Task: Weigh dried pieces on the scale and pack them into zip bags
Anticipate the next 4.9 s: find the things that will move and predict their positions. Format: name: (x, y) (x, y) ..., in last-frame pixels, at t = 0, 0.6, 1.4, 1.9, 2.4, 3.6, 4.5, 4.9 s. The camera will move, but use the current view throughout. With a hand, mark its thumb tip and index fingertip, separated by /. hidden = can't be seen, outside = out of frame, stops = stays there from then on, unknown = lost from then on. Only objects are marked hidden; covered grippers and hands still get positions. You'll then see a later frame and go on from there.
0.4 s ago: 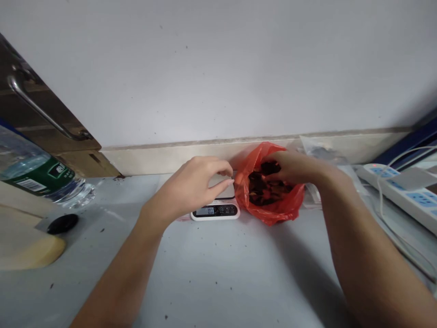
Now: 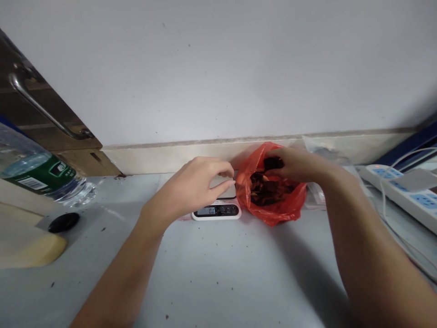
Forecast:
small bunch of dried peel pieces: (274, 163) (231, 158) (212, 183) stops
left hand: (229, 181)/(232, 187) (188, 187)/(188, 187) (191, 200)/(191, 198) (197, 201)/(196, 199) (193, 199)/(196, 196) (196, 200)/(199, 191) (197, 200)/(200, 191) (200, 189)/(199, 170)
right hand: (268, 171)/(261, 172) (224, 169)/(218, 170) (249, 163)/(246, 169) (252, 189)/(253, 188) (273, 173)/(267, 177) (267, 203)/(260, 201) unknown

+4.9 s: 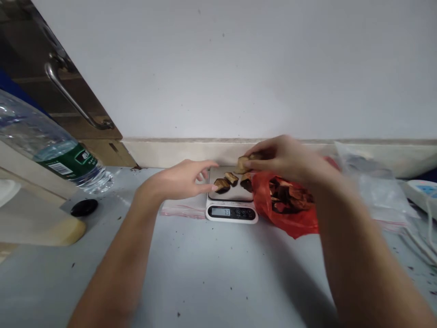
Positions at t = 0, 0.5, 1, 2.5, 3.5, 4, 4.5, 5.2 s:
tan dried peel piece: (244, 165) (222, 173) (207, 176) (238, 169) (232, 177) stops
dark round dried peel piece: hidden hidden hidden hidden hidden hidden (291, 171) (231, 188)
clear zip bag: (184, 206) (184, 206) (184, 206) (184, 206) (184, 206) (184, 206) (184, 206) (186, 187)
left hand: (219, 189)/(216, 168) (225, 182)/(222, 179) (207, 183)/(212, 175) (235, 180)/(233, 156) (175, 201)/(186, 203) (177, 202)/(190, 203) (174, 198)/(189, 199) (177, 186)/(189, 182)
right hand: (243, 164)/(243, 168) (226, 174)/(230, 180) (244, 166)/(241, 171) (242, 166)/(252, 159) (292, 179)/(272, 179) (294, 190)/(295, 188) (296, 163)/(291, 169) (240, 166)/(231, 167)

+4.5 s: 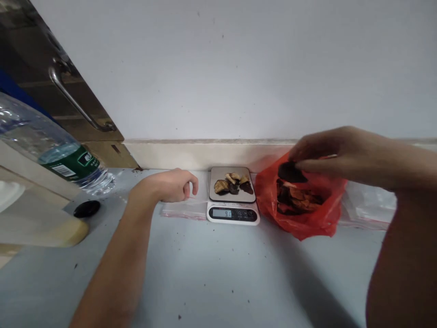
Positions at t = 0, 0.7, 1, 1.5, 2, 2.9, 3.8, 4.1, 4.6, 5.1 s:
small bunch of dried peel pieces: (231, 185) (231, 185) (231, 185) (231, 185) (235, 181) (242, 175) (201, 192) (187, 198) (183, 204) (193, 204)
dark round dried peel piece: (292, 172) (231, 190) (231, 190) (231, 190) hidden hidden hidden hidden hidden hidden
clear zip bag: (186, 205) (188, 189) (195, 179) (207, 176) (201, 185) (203, 186) (201, 178) (201, 178) (205, 187) (210, 185)
left hand: (175, 200)/(190, 200) (177, 187)/(190, 184) (199, 160)/(193, 155) (219, 198)/(222, 149) (205, 205)/(211, 168) (211, 204)/(212, 171) (218, 189)/(214, 159) (217, 190)/(210, 155) (215, 203)/(216, 170) (228, 199)/(224, 174)
right hand: (297, 163)/(292, 170) (240, 167)/(232, 168) (209, 172)/(217, 188) (212, 167)/(219, 172) unknown

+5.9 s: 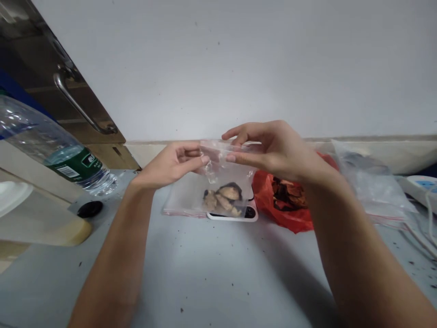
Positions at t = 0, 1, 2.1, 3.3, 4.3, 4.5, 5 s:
small bunch of dried peel pieces: (220, 200) (226, 197) (213, 187) hidden hidden hidden hidden
clear zip bag: (226, 180) (228, 181) (227, 172) (376, 176) (401, 215) stops
left hand: (216, 161)/(221, 155) (228, 153)/(224, 170) (224, 147)/(223, 156) (273, 194)/(271, 193) (282, 195)/(277, 199) (280, 195)/(274, 202) (281, 200)/(281, 195)
right hand: (221, 157)/(236, 161) (223, 157)/(233, 166) (257, 168)/(255, 166) (343, 193)/(359, 175) (291, 196)/(283, 189) (280, 206)/(268, 185) (270, 203)/(260, 188)

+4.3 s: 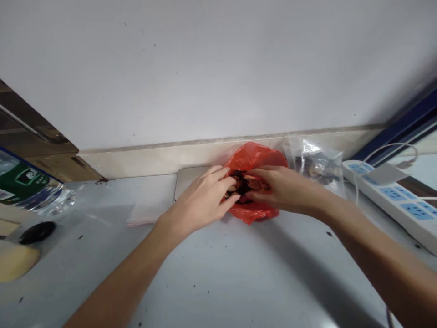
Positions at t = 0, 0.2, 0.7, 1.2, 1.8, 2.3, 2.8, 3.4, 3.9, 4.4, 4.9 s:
handful of dried peel pieces: hidden hidden hidden hidden (246, 191) (227, 176) (172, 177) (178, 186) stops
flat tan dried peel piece: hidden hidden hidden hidden hidden hidden hidden (208, 182) (217, 173) (238, 182) hidden
left hand: (236, 193)/(234, 197) (234, 194)/(231, 200) (234, 198)/(236, 193) (229, 198)/(230, 200) (224, 195)/(228, 196) (190, 181)/(196, 172) (162, 195)/(166, 182) (170, 197)/(174, 174) (166, 198)/(168, 184) (154, 225)/(161, 204) (147, 214)/(153, 217)
right hand: (247, 193)/(244, 186) (242, 202)/(234, 183) (232, 201)/(226, 187) (233, 202)/(223, 188) (248, 190)/(235, 186) (248, 180)/(231, 177) (196, 185)/(182, 182) (198, 176)/(193, 170) (200, 165)/(198, 162) (222, 177)/(217, 175) (234, 170)/(233, 173)

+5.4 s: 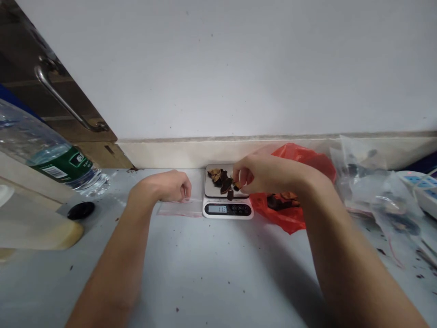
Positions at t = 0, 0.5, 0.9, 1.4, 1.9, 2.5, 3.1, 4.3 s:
small dark dried peel piece: (230, 194) (228, 195) (226, 204) hidden hidden hidden hidden hidden
orange-brown dried peel piece: (240, 183) (240, 183) (240, 183) (240, 183) (240, 183) (240, 183) (240, 183) (248, 168)
clear zip bag: (182, 203) (182, 203) (182, 203) (182, 203) (184, 199) (194, 176) (203, 169) (195, 184)
left hand: (176, 202)/(184, 205) (171, 202)/(185, 205) (176, 201)/(185, 205) (179, 202)/(184, 205) (181, 194)/(184, 197) (199, 155)/(192, 143) (215, 187)/(212, 147) (203, 202)/(203, 179)
right hand: (250, 190)/(243, 190) (239, 199)/(235, 200) (231, 202)/(236, 203) (237, 202)/(230, 207) unknown

